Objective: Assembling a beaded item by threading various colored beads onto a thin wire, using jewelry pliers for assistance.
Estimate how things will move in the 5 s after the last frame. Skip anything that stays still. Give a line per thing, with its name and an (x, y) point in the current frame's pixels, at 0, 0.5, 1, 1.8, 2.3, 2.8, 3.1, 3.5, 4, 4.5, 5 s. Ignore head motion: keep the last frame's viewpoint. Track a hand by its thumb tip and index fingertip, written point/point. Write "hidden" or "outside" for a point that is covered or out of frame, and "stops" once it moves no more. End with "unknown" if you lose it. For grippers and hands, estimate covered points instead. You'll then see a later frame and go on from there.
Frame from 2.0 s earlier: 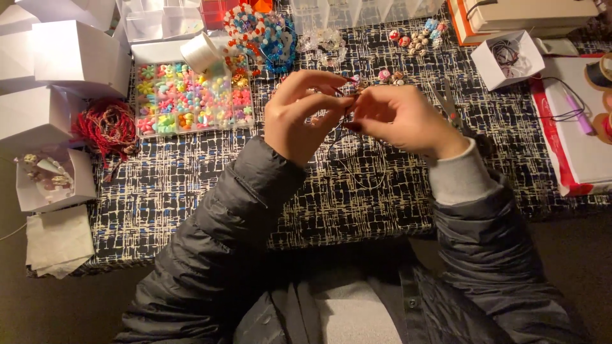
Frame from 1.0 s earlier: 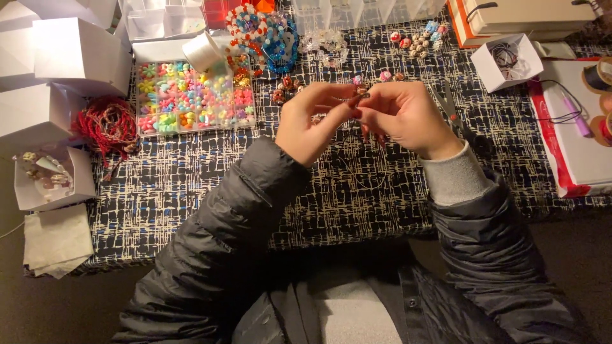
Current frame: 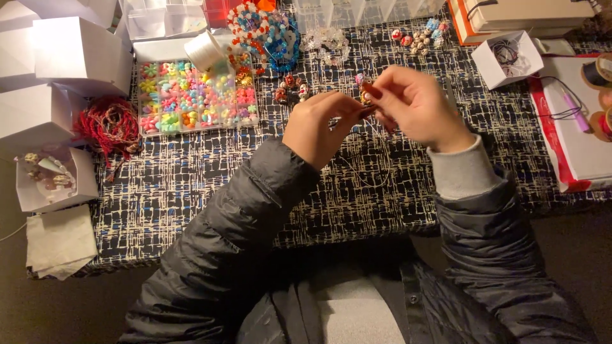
thin black cord: (363, 124) (365, 131) (360, 126) (363, 128) (358, 134) (365, 133) (366, 134) (365, 135) (362, 134) (366, 132) (344, 117)
left hand: (362, 114)/(361, 111) (354, 111)/(350, 110) (341, 106)/(338, 109) (346, 116)/(343, 112) (351, 123)/(347, 122) (349, 126)/(346, 121) (352, 126)/(348, 121) (351, 127)/(347, 121) (351, 126)/(347, 121) (352, 125)/(348, 120) (355, 96)/(343, 93)
right hand: (374, 94)/(373, 105) (477, 140)/(473, 140) (459, 149)/(471, 125) (438, 74)/(447, 66) (439, 82)/(442, 70) (454, 80)/(447, 73) (462, 78)/(456, 71) (440, 77)/(445, 69) (452, 84)/(447, 76) (478, 70)/(475, 54) (380, 72)/(391, 33)

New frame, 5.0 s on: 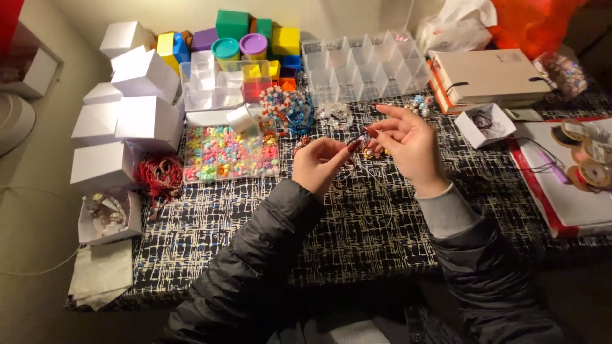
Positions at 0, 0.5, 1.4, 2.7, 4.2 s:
right hand: (374, 134)/(380, 107) (377, 135)/(380, 118) (373, 139)/(372, 128) (374, 139)/(377, 124) (376, 142)/(394, 105)

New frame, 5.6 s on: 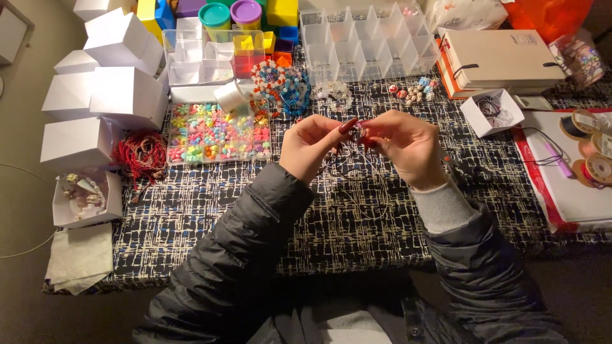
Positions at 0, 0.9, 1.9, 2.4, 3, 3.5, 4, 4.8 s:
thin black cord: (344, 153) (353, 161) (357, 161) (354, 158) (353, 162) (366, 169) (350, 166) (349, 158)
thin silver wire needle: (358, 128) (373, 127) (382, 123) (370, 127) (379, 119) (370, 137) (367, 130) (369, 125)
left hand: (351, 128)/(345, 126) (361, 147)/(357, 144) (362, 146)/(360, 145) (358, 142)/(358, 141) (361, 141)/(360, 143) (373, 162)/(368, 147) (358, 145)/(359, 146) (354, 141)/(355, 144)
right hand: (364, 135)/(362, 124) (389, 117)/(386, 121) (392, 112)/(389, 118) (378, 124)/(372, 123) (404, 108)/(397, 109) (378, 128)/(372, 133) (380, 125)/(375, 129) (388, 115)/(384, 119)

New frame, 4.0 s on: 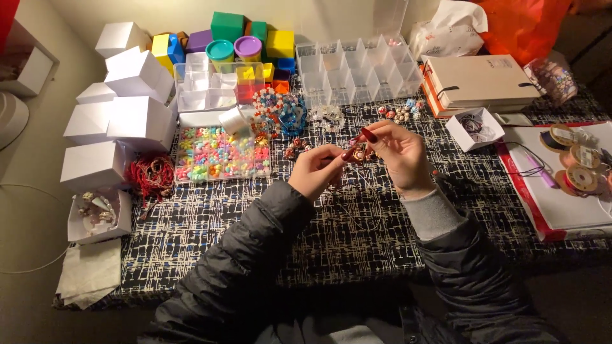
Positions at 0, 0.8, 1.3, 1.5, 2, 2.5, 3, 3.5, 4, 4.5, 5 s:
thin black cord: (342, 178) (341, 170) (321, 172) (319, 173) (323, 176) (321, 178) (323, 175) (338, 163) (342, 168) (341, 167) (346, 165)
thin silver wire needle: (356, 144) (357, 140) (333, 111) (333, 119) (331, 119) (330, 119) (330, 120) (354, 131) (360, 145) (359, 142) (354, 143)
left hand: (349, 158)/(350, 159) (344, 154)/(346, 157) (321, 133)/(322, 135) (325, 135)/(326, 137) (326, 135)/(326, 137) (325, 135)/(325, 137) (326, 134)/(326, 137) (338, 145)/(336, 147) (340, 154)/(339, 157) stops
right hand: (367, 139)/(363, 143) (374, 131)/(370, 134) (327, 165)/(325, 160) (324, 168)/(322, 162) (328, 165)/(330, 164) (317, 176)/(323, 162) (325, 162)/(326, 162) (373, 124)/(368, 123) (382, 122)/(375, 121) (376, 124)/(372, 124) (361, 134)/(359, 136)

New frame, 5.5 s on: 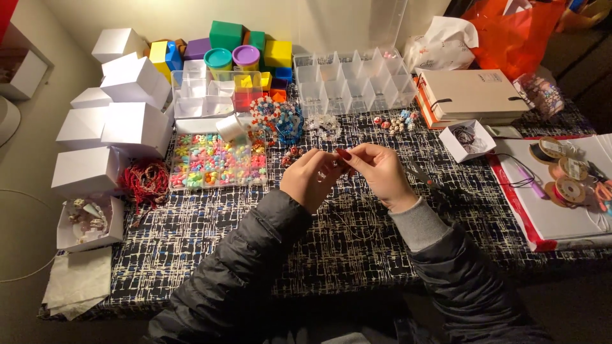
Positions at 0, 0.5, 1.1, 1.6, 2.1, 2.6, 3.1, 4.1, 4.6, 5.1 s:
thin silver wire needle: (340, 156) (357, 141) (383, 131) (404, 127) (406, 128) (400, 128) (388, 131) (352, 161) (350, 158) (344, 159)
right hand: (342, 155)/(342, 157) (362, 141)/(359, 149) (396, 127)/(391, 130) (420, 123)/(415, 124) (421, 123)/(415, 125) (413, 125)/(410, 126) (398, 128)/(394, 131) (357, 160)/(356, 164) (356, 154)/(355, 160) (347, 157)/(346, 158)

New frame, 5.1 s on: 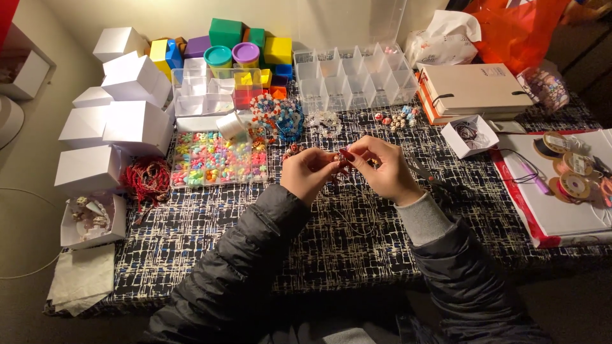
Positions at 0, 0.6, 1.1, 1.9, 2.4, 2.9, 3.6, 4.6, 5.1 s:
thin black cord: (342, 178) (334, 172) (337, 171) (339, 177) (336, 180) (332, 170) (342, 180) stops
thin silver wire needle: (344, 156) (343, 154) (365, 137) (345, 154) (338, 162) (364, 141) (347, 157) (350, 151) (358, 149)
left hand: (344, 165)/(333, 161) (334, 157)/(325, 152) (338, 156)/(327, 152) (339, 161)/(330, 156) (341, 161)/(333, 156) (332, 151)/(321, 146) (345, 166)/(341, 155) (338, 162)/(338, 146) (342, 165)/(342, 150)
right hand: (348, 153)/(346, 155) (350, 158)/(348, 163) (377, 130)/(376, 134) (351, 150)/(351, 152) (338, 164)/(341, 163) (371, 140)/(369, 149) (349, 157)/(343, 159) (357, 150)/(349, 148) (372, 141)/(368, 146)

